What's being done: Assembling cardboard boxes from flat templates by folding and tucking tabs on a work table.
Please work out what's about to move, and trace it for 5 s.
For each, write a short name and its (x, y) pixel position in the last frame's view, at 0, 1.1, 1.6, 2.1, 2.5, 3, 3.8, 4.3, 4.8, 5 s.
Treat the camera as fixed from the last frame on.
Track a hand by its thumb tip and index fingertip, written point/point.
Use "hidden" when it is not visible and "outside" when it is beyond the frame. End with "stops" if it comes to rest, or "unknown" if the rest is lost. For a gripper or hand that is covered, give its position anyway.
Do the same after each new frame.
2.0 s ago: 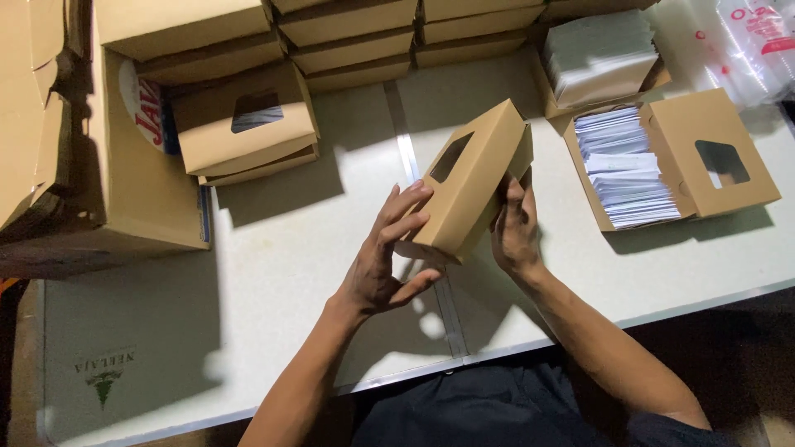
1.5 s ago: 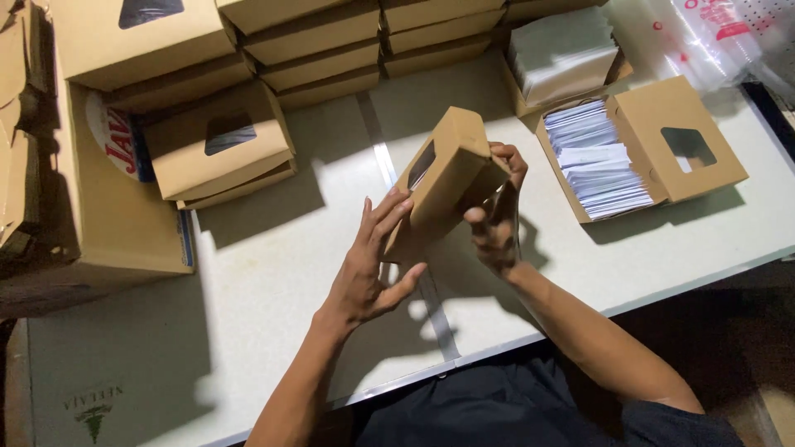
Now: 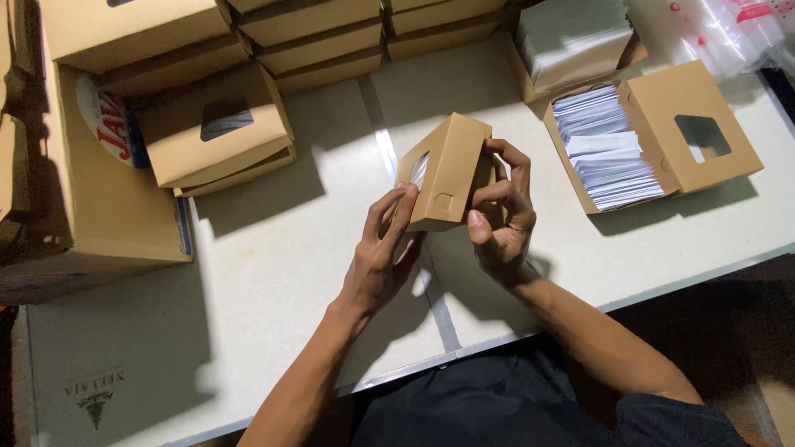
closed brown cardboard box with window: (442, 171) (416, 149) (375, 121) (337, 110) (337, 101) stops
brown cardboard box template with window: outside outside outside outside outside outside outside (374, 218) (394, 261) (409, 236)
left hand: (421, 239)/(414, 189) (345, 209)/(349, 176) (311, 196)/(316, 181) (350, 208)/(337, 187) (327, 217)/(314, 195) outside outside (281, 377)/(271, 382) (302, 271)/(285, 240) (315, 222)/(306, 187)
right hand: (473, 216)/(474, 207) (494, 168)/(451, 152) (432, 122)/(413, 130) (377, 117)/(384, 127) (396, 138)/(407, 107) (420, 140)/(425, 115) (418, 141)/(419, 121) (463, 112)/(430, 121) (440, 176)/(423, 160) (438, 188)/(429, 177)

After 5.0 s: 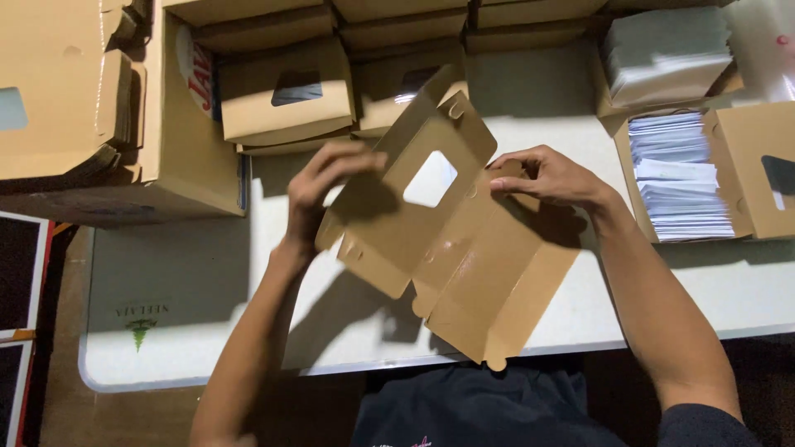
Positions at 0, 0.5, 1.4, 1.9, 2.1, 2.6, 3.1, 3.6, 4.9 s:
brown cardboard box template with window: (453, 230) (449, 185) (446, 212) (444, 213) (442, 213) (444, 215) (436, 213) (422, 223) (419, 214)
left hand: (372, 198)/(372, 162) (413, 199)/(415, 181) (461, 279)/(461, 230) (442, 259)/(435, 222) (441, 258)/(433, 222) (445, 259)/(442, 222) (476, 285)/(484, 254) (498, 286)/(484, 282) (473, 268)/(477, 273)
right hand: (493, 187)/(485, 174) (508, 163)/(501, 165) (539, 256)/(535, 246) (535, 252)/(530, 244) (535, 255)/(530, 246) (534, 249)/(525, 243) (532, 265)/(513, 239) (518, 254)/(476, 259) (497, 269)/(498, 280)

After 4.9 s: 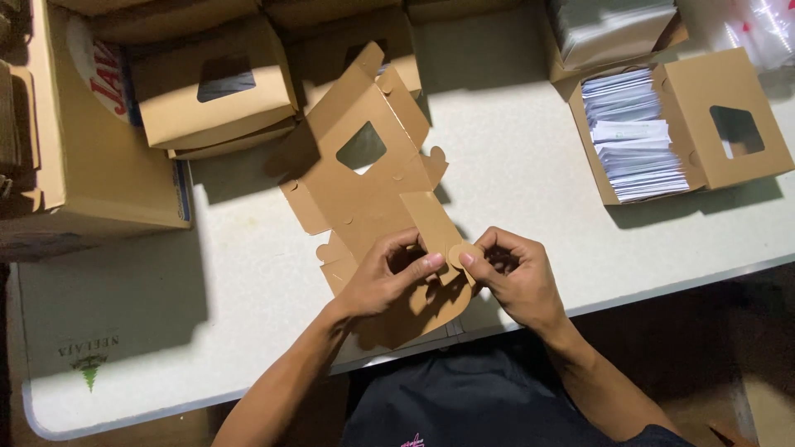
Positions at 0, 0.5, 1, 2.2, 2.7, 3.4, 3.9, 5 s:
brown cardboard box template with window: (379, 205) (378, 204) (381, 206) (372, 203) (366, 204) (366, 215) (382, 226) (422, 206)
left hand: (438, 258)/(444, 262) (446, 272)/(455, 262) (445, 275)/(456, 264) (448, 281)/(446, 252) (452, 282)/(449, 257) (439, 262)/(449, 267) (428, 290)/(457, 244) (445, 268)/(448, 258)
right hand: (464, 255)/(467, 265) (462, 258)/(467, 236) (461, 261)/(466, 240) (465, 253)/(471, 253) (460, 259)/(471, 256) (461, 290)/(455, 249) (481, 281)/(482, 247) (515, 262)/(515, 265)

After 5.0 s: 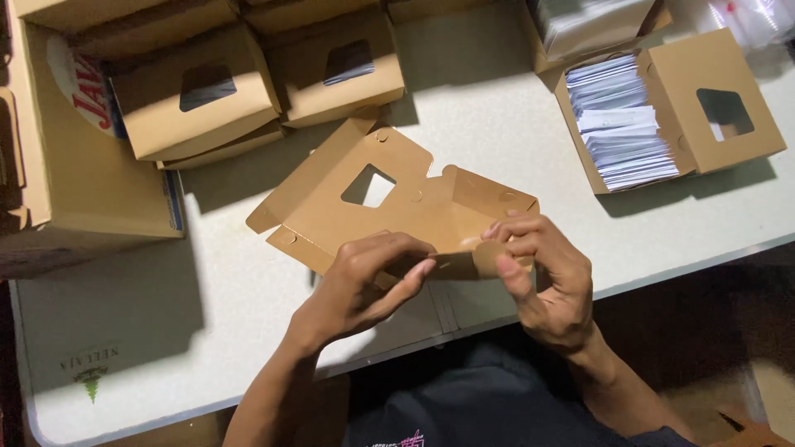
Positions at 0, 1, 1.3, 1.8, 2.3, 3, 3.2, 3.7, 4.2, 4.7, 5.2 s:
brown cardboard box template with window: (404, 209) (389, 209) (389, 208) (395, 209) (394, 208) (396, 209) (394, 210) (392, 209) (407, 218) (432, 229) (390, 236)
left hand: (429, 270)/(432, 259) (443, 261)/(439, 261) (442, 261)/(438, 260) (445, 267)/(443, 262) (432, 252)/(449, 225) (431, 263)/(454, 230) (428, 267)/(455, 233) (436, 269)/(460, 243) (440, 289)/(444, 282) (433, 316)/(462, 288) (429, 232)/(441, 244)
right hand: (498, 261)/(500, 263) (477, 281)/(506, 281) (471, 282)/(501, 282) (461, 276)/(480, 239) (471, 279)/(482, 256) (472, 270)/(482, 247) (473, 271)/(482, 243) (484, 272)/(493, 254) (510, 222)/(535, 151) (527, 229)/(547, 178) (426, 363)/(454, 277)

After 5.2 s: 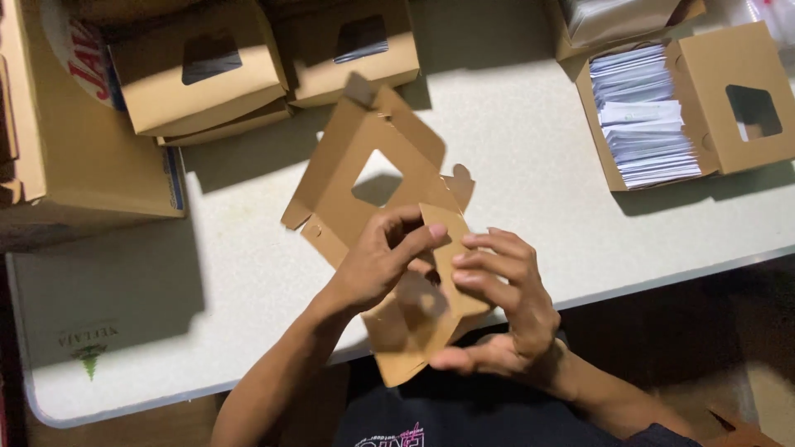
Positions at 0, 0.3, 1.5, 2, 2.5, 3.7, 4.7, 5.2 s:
brown cardboard box template with window: (397, 230) (409, 223) (389, 202) (381, 211) (372, 217) stops
left hand: (438, 227)/(448, 239) (426, 254)/(439, 266) (391, 224)/(428, 218) (394, 234)/(430, 236) (389, 226)/(429, 230) (382, 221)/(395, 247) (381, 229)/(388, 252) (377, 227)/(378, 254)
right hand: (431, 364)/(464, 276) (491, 258)/(512, 209) (470, 232)/(463, 217) (445, 242)/(422, 227) (447, 249)/(420, 238) (426, 261)/(420, 246) (425, 253)/(400, 194) (433, 245)/(426, 216)

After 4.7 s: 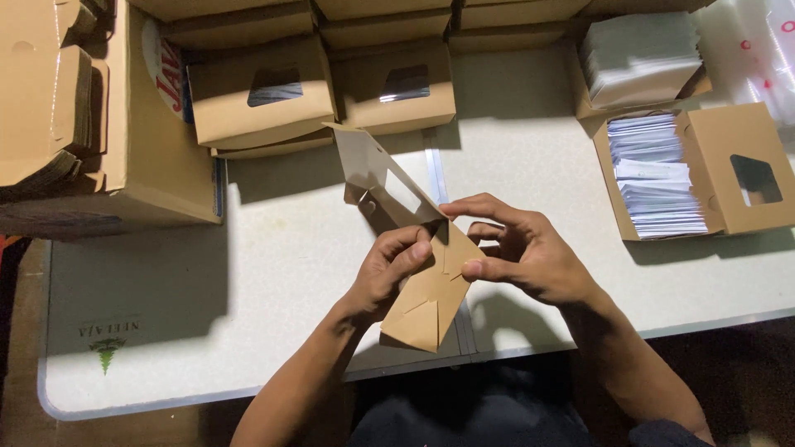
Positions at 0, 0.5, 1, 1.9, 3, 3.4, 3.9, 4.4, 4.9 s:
brown cardboard box template with window: (420, 231) (417, 229) (414, 233) (436, 210) (411, 189) (415, 186) (428, 181) (433, 186) (438, 184)
left hand: (423, 246)/(424, 268) (420, 243)/(416, 269) (435, 254)/(432, 278) (410, 267)/(434, 264) (393, 213)/(378, 194) (411, 228)/(397, 209) (402, 224)/(402, 200) (412, 239)/(418, 223) (421, 240)/(429, 226)
right hand: (465, 271)/(444, 216) (473, 265)/(468, 237) (479, 272)/(472, 246) (473, 282)/(498, 199) (493, 208)/(490, 177) (427, 240)/(422, 231) (452, 218)/(440, 222) (460, 212)/(448, 218) (463, 207)/(463, 215)

